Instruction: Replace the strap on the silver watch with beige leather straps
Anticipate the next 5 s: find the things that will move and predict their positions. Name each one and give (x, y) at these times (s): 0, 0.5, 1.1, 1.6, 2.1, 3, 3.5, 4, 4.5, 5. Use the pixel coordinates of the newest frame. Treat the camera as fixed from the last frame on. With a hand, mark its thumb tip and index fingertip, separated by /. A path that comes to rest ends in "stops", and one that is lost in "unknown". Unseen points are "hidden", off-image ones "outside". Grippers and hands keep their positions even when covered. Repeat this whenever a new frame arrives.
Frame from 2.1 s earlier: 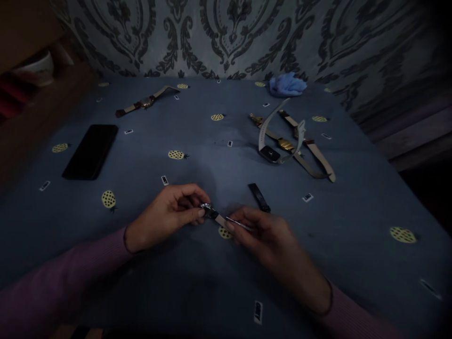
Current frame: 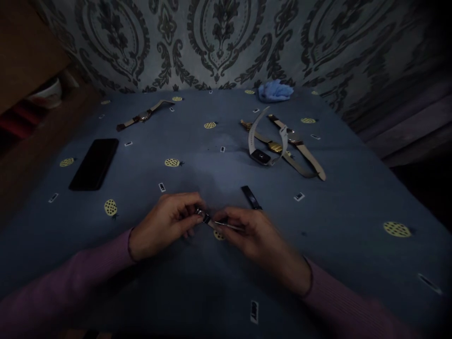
thin metal spring bar tool: (228, 225) (225, 225) (226, 226) (226, 226) (226, 227) (226, 219) (223, 219) (219, 221) (224, 223) (218, 224)
left hand: (204, 217)/(207, 217) (206, 217)/(206, 216) (204, 217)/(204, 219) (199, 223)/(206, 220) (201, 220)/(208, 221) (202, 221)/(210, 220) (203, 223)/(210, 217) (203, 226)/(209, 218) stops
right hand: (216, 227)/(209, 224) (215, 227)/(206, 235) (214, 224)/(205, 231) (219, 225)/(203, 221) (219, 225)/(203, 220) (231, 221)/(215, 215) (225, 219)/(223, 228) (229, 219)/(231, 239) (234, 223)/(230, 235) (227, 226)/(224, 237)

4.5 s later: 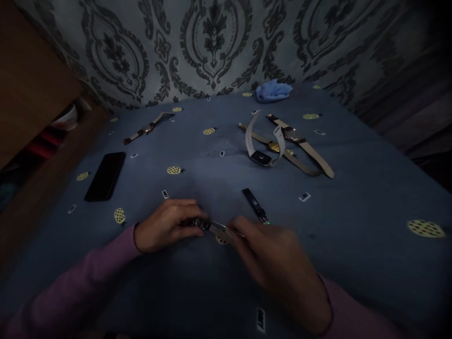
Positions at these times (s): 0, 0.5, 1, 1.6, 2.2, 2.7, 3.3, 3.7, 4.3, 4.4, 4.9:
silver watch case: (198, 222) (198, 223) (197, 223) (199, 223) (199, 223) (185, 218) (191, 224) (189, 225) (187, 224) (187, 224) (191, 222)
left hand: (206, 232)/(211, 223) (205, 232)/(210, 221) (204, 232)/(210, 222) (205, 231)/(210, 222) (206, 233)/(206, 225) (194, 227)/(196, 222) (214, 229)/(207, 231) (212, 228)/(208, 231) (211, 228)/(207, 232) (211, 228)/(207, 232) (215, 227)/(213, 230)
right hand: (231, 227)/(230, 239) (226, 230)/(225, 242) (220, 230)/(224, 237) (217, 227)/(222, 236) (226, 224)/(227, 233) (229, 225)/(228, 234) (227, 227)/(229, 240) (226, 228)/(232, 245) (222, 230)/(231, 248) (223, 232)/(228, 248) (225, 232)/(236, 250)

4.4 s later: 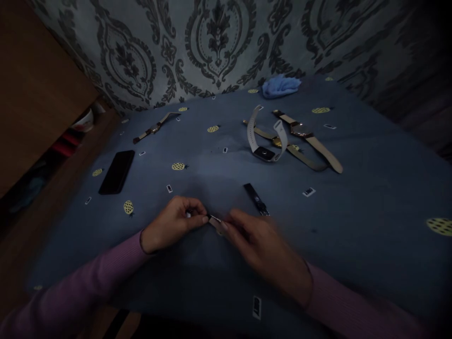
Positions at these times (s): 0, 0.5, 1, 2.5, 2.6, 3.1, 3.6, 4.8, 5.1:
silver watch case: (189, 215) (191, 213) (195, 206) hidden hidden hidden hidden hidden hidden
beige leather strap with holes: (217, 226) (222, 225) (244, 242) (242, 247) (242, 247) (240, 247) (238, 248) (240, 252) (242, 249)
thin metal spring bar tool: (216, 219) (221, 218) (227, 213) (224, 214) (224, 214) (225, 213) (222, 213) (222, 217) (224, 214)
left hand: (211, 220)/(207, 223) (213, 218)/(212, 221) (219, 210)/(217, 214) (200, 220)/(201, 226) (201, 221)/(203, 227) (205, 217)/(204, 225) (213, 214)/(208, 222) (220, 210)/(210, 221) (209, 213)/(211, 209)
right hand: (222, 222)/(227, 238) (223, 222)/(233, 240) (229, 214)/(238, 232) (220, 218)/(236, 236) (219, 218)/(235, 235) (219, 218)/(232, 234) (216, 219)/(227, 233) (214, 227)/(226, 236) (218, 224)/(228, 233)

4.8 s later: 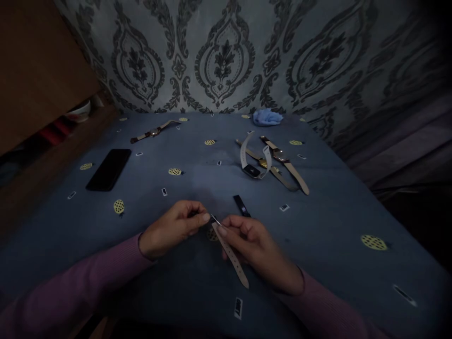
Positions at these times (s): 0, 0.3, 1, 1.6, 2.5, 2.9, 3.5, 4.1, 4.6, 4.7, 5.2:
thin metal spring bar tool: (217, 221) (219, 219) (218, 221) (215, 224) (213, 228) (213, 229) (212, 230) (212, 230) (211, 234) (211, 234) (213, 228)
left hand: (216, 215)/(205, 225) (204, 217)/(206, 214) (206, 218)/(204, 223) (204, 216)/(208, 219) (205, 215)/(204, 218) (206, 216)/(207, 219) (205, 216)/(209, 220) (204, 216)/(206, 224) (207, 236)/(205, 236) (207, 237)/(205, 236) (207, 233)/(202, 237)
right hand: (210, 230)/(218, 239) (214, 227)/(220, 236) (213, 225)/(218, 237) (210, 230)/(218, 242) (207, 234)/(216, 244) (208, 235)/(214, 245) (209, 237)/(214, 245) (210, 238)/(216, 245) (208, 241)/(216, 249) (207, 241)/(214, 249) (210, 233)/(216, 241)

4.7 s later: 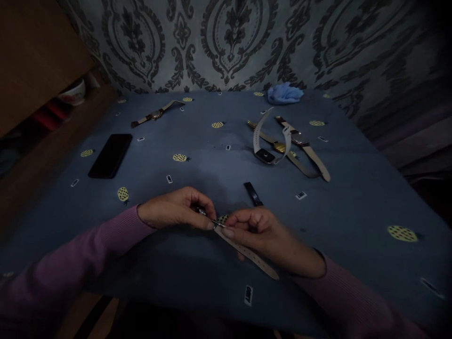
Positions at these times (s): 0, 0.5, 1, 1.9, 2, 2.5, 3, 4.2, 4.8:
beige leather strap with holes: (246, 251) (247, 247) (231, 202) (237, 208) (238, 209) (238, 211) (238, 212) (242, 212) (244, 209)
thin metal spring bar tool: (221, 224) (223, 218) (231, 216) (211, 211) (212, 211) (211, 211) (211, 212) (213, 210) (215, 211)
left hand: (216, 227)/(214, 226) (217, 223)/(211, 227) (205, 195)/(195, 200) (208, 199)/(203, 206) (209, 199)/(203, 207) (209, 199)/(203, 207) (210, 201)/(204, 208) (218, 202)/(207, 208) (220, 200)/(208, 207)
right hand: (217, 232)/(224, 239) (220, 224)/(226, 231) (232, 222)/(236, 234) (211, 216)/(205, 218) (213, 216)/(206, 218) (213, 216)/(206, 222) (213, 214)/(208, 224) (215, 208)/(215, 224) (218, 206)/(222, 228)

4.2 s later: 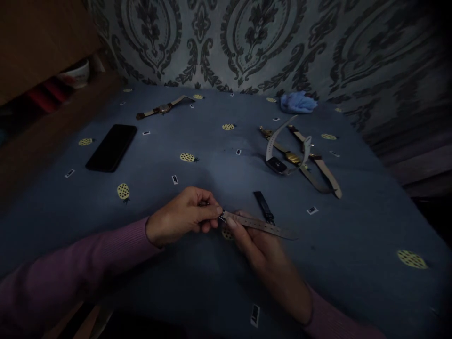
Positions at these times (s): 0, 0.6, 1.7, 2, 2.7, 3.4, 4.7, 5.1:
left hand: (231, 212)/(218, 217) (233, 209)/(218, 216) (217, 201)/(216, 204) (219, 200)/(220, 202) (220, 201)/(222, 206) (218, 200)/(219, 204) (218, 197)/(218, 201) (219, 197)/(219, 199)
right hand: (226, 218)/(224, 235) (230, 215)/(232, 240) (230, 216)/(235, 244) (229, 216)/(235, 243) (231, 213)/(235, 239) (231, 212)/(233, 237) (229, 210)/(231, 235) (228, 209)/(229, 234)

